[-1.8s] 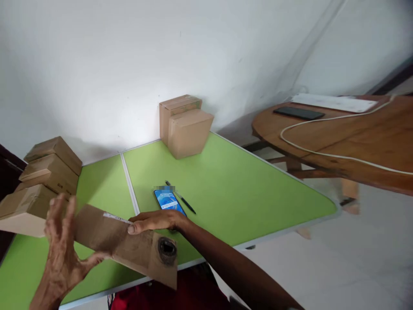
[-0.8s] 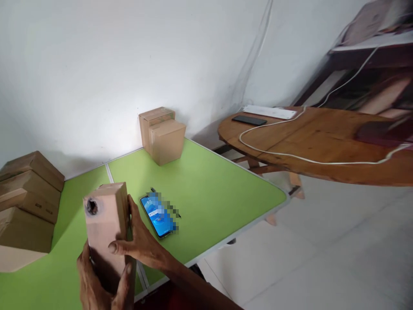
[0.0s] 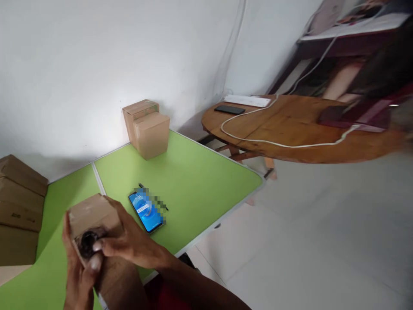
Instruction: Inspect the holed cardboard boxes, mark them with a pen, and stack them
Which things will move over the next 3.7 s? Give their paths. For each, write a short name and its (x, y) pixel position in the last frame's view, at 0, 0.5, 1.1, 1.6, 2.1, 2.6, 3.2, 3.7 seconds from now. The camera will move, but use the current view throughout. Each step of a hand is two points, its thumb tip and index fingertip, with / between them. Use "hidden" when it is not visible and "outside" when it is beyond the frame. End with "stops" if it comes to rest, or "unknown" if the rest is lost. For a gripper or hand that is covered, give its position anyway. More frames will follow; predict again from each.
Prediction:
long cardboard box with a round hole: (106, 254) (91, 261) (98, 263) (106, 276) (106, 281) (107, 274) (93, 274) (93, 272)
black and clear pen: (154, 197) (154, 197) (155, 193) (156, 190) (116, 243) (124, 219) (155, 190) (159, 195)
right hand: (84, 260)/(93, 201) (62, 283)/(79, 223) (135, 198)/(135, 186) (158, 194)/(159, 198) (93, 257)/(98, 248) (103, 219)/(112, 219) (160, 197)/(160, 196) (141, 227)/(150, 208)

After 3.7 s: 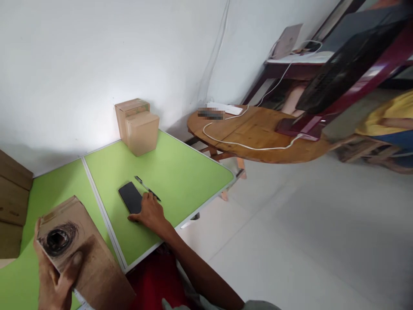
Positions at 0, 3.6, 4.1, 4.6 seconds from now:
long cardboard box with a round hole: (85, 256) (66, 245) (63, 216) (90, 174)
smartphone with blue lock screen: (132, 200) (146, 190) stops
right hand: (130, 218)/(138, 201) (89, 288)/(84, 246) (81, 264)/(95, 199) (106, 208)/(126, 163)

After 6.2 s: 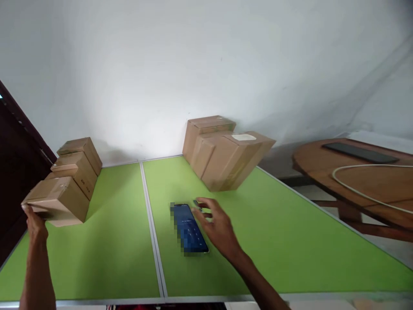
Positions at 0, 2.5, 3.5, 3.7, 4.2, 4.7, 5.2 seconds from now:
small cardboard box with a torn corner: hidden (145, 212) (151, 223) stops
black and clear pen: (214, 213) (214, 213) (214, 213) (214, 213) (214, 213) (214, 213) (219, 199)
right hand: (190, 205)/(192, 201) (178, 197)/(157, 197) (170, 210)/(167, 197) (162, 204)/(160, 197) (161, 200)/(159, 196) (192, 205)/(190, 207) (208, 207)/(214, 216)

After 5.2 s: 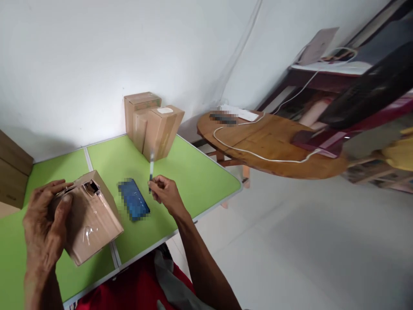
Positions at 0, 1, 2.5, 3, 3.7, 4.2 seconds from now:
small cardboard box with a torn corner: (89, 218) (90, 219) (90, 218) (89, 223) (74, 222) (90, 221)
black and clear pen: (152, 172) (140, 167) (143, 192) (143, 192) (143, 192) hidden
smartphone with blue lock screen: (134, 200) (134, 200) (124, 197) (141, 203) (100, 244) (148, 197)
left hand: (68, 194)/(70, 187) (64, 194)/(71, 190) (64, 196)/(68, 192) (64, 199)/(70, 192) (67, 205)/(72, 195) (64, 199)/(70, 193)
right hand: (146, 181)/(150, 188) (114, 173)/(117, 179) (120, 216)/(130, 199) (137, 213)/(136, 203) (118, 273)/(88, 235) (150, 194)/(146, 203)

